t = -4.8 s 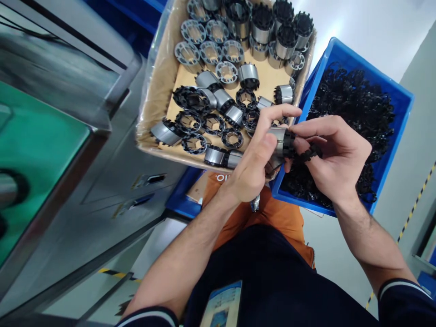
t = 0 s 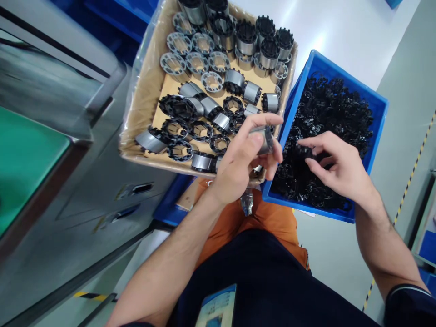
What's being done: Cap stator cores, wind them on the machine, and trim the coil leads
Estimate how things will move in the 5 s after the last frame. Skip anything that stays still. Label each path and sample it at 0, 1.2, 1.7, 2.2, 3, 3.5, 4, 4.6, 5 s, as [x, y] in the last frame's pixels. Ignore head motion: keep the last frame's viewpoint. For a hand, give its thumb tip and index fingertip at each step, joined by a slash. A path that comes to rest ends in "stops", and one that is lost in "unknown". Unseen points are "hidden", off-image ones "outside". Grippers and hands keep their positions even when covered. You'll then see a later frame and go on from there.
steel stator core: [262, 140] [270, 151] [269, 154] [270, 157] [275, 159] [255, 155] [261, 163] [281, 153] [283, 162]
black plastic end cap: [307, 154] [283, 155] [279, 159] [280, 162] [284, 162] [267, 158] hidden hidden hidden
black plastic end cap: hidden hidden hidden hidden hidden [307, 152] [306, 158] [295, 155] [291, 163]
left hand: [261, 135]/[279, 129] [271, 156]/[291, 130] [268, 157]/[291, 134] [265, 154]/[292, 132] [271, 153]/[295, 136] [274, 163]/[288, 136] [251, 155]/[275, 156] [281, 135]/[293, 147] [282, 148]/[297, 157]
right hand: [308, 161]/[295, 148] [292, 153]/[279, 150] [289, 155]/[277, 156] [285, 160]/[276, 156] [291, 162]/[279, 157] [298, 153]/[300, 144] [303, 171]/[307, 145] [282, 181]/[296, 146] [282, 183]/[288, 161]

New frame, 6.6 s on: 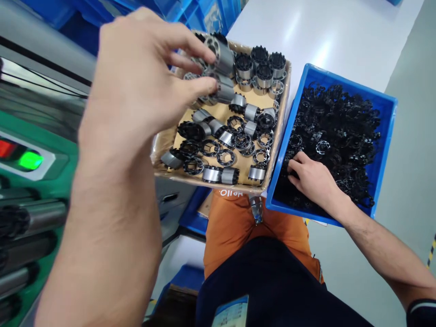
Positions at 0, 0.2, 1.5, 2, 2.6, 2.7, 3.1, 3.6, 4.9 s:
steel stator core: [219, 55] [218, 68] [248, 160] [258, 164] [253, 163] [252, 164] [257, 165] [259, 169] [264, 161]
steel stator core: [221, 88] [235, 103] [253, 178] [260, 182] [257, 182] [256, 183] [258, 184] hidden [262, 180]
black plastic end cap: hidden hidden hidden [298, 172] [281, 163] [276, 167] [269, 167] [274, 171] [274, 163]
black plastic end cap: hidden hidden hidden [311, 172] [289, 183] [290, 186] [289, 184] [290, 188] [294, 176]
left hand: [249, 85]/[218, 70] [251, 104]/[223, 84] [245, 145]/[268, 157] [254, 155]/[277, 158] [251, 155]/[275, 141] [245, 157]/[277, 143] [254, 158]/[279, 145] [258, 164]/[288, 149] [261, 154]/[282, 142]
right hand: [293, 174]/[290, 172] [299, 172]/[294, 170] [306, 167]/[297, 162] [293, 166]/[287, 160] [271, 184]/[278, 146] [266, 181]/[270, 156] [267, 182]/[261, 163] [266, 187]/[268, 164] [278, 163]/[274, 161]

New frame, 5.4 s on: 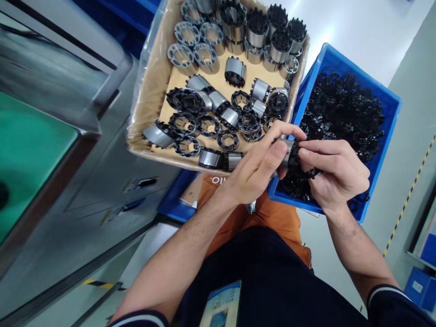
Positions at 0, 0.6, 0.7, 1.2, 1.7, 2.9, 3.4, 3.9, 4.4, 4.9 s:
steel stator core: [286, 153] [289, 157] [288, 156] [219, 125] [247, 145] stops
steel stator core: hidden hidden hidden hidden [205, 154] [283, 157] [267, 149] [268, 137] [273, 149] [275, 151]
black plastic end cap: [294, 155] [297, 157] [295, 156] [204, 128] hidden hidden hidden hidden hidden hidden
black plastic end cap: [312, 173] [314, 166] [314, 165] [315, 162] [306, 160] [294, 159] hidden hidden hidden hidden
black plastic end cap: hidden hidden hidden hidden hidden hidden hidden [303, 183] [298, 152] [284, 151]
left hand: [286, 145]/[306, 141] [290, 150]/[310, 144] [298, 159]/[312, 146] [230, 137]/[229, 113] [264, 153]/[247, 116] [287, 135]/[305, 140] [257, 111]/[270, 146] [270, 118]/[279, 122] [266, 130]/[290, 136] [270, 129]/[293, 129]
right hand: [307, 161]/[292, 158] [295, 162]/[289, 162] [295, 162]/[290, 164] [311, 162]/[298, 153] [302, 169]/[306, 158] [300, 150]/[292, 154] [311, 153]/[309, 149] [289, 187]/[295, 186] [277, 170]/[301, 162] [277, 167]/[280, 143]

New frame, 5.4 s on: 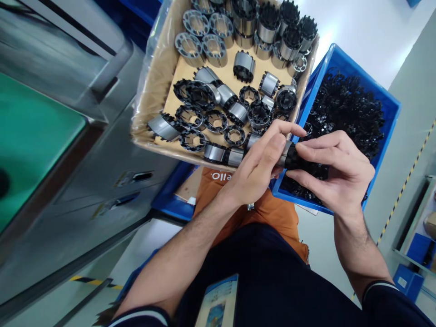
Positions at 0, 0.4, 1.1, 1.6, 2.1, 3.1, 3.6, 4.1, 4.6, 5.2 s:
steel stator core: [283, 153] [272, 149] [235, 135] [236, 135] [236, 135] hidden hidden hidden hidden hidden
black plastic end cap: [292, 155] [258, 148] hidden hidden hidden hidden hidden hidden hidden hidden
bunch of capped stator cores: [244, 11] [244, 11] [244, 11] [243, 19] [248, 10] [178, 68] [208, 120] [188, 121] hidden hidden
bunch of capped stator cores: [287, 26] [287, 26] [272, 38] [272, 37] [275, 26] [264, 94] [264, 94] hidden hidden hidden
left hand: [289, 134]/[305, 139] [275, 163]/[277, 130] [235, 143]/[234, 136] [250, 52]/outside [241, 48]/[258, 3] [231, 88]/[197, 58] [236, 135]/[226, 106] [205, 140]/[182, 86] [207, 127]/[208, 119] [195, 191]/[192, 175]
right hand: [284, 172]/[287, 154] [289, 178]/[294, 144] [250, 51]/[272, 16] [248, 31]/[273, 18] [243, 38]/[265, 16] [280, 132]/[272, 114] [281, 172]/[275, 159] [232, 147]/[211, 117] [220, 103]/[225, 90] [271, 174]/[269, 167]

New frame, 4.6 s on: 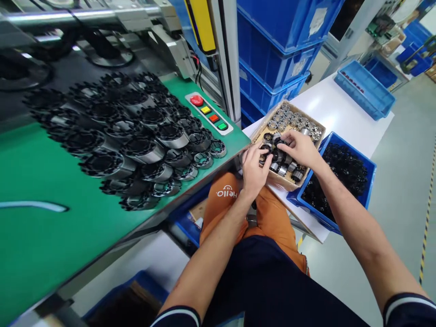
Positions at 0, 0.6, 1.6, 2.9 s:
light blue cutting pliers: [24, 204] [24, 204] [7, 199] [109, 226]
left hand: [269, 154]/[268, 151] [248, 188]/[247, 180] [189, 298]/[191, 291] outside/[95, 313]
right hand: [278, 145]/[281, 141] [302, 176]/[299, 176] outside [50, 273]/[26, 272]

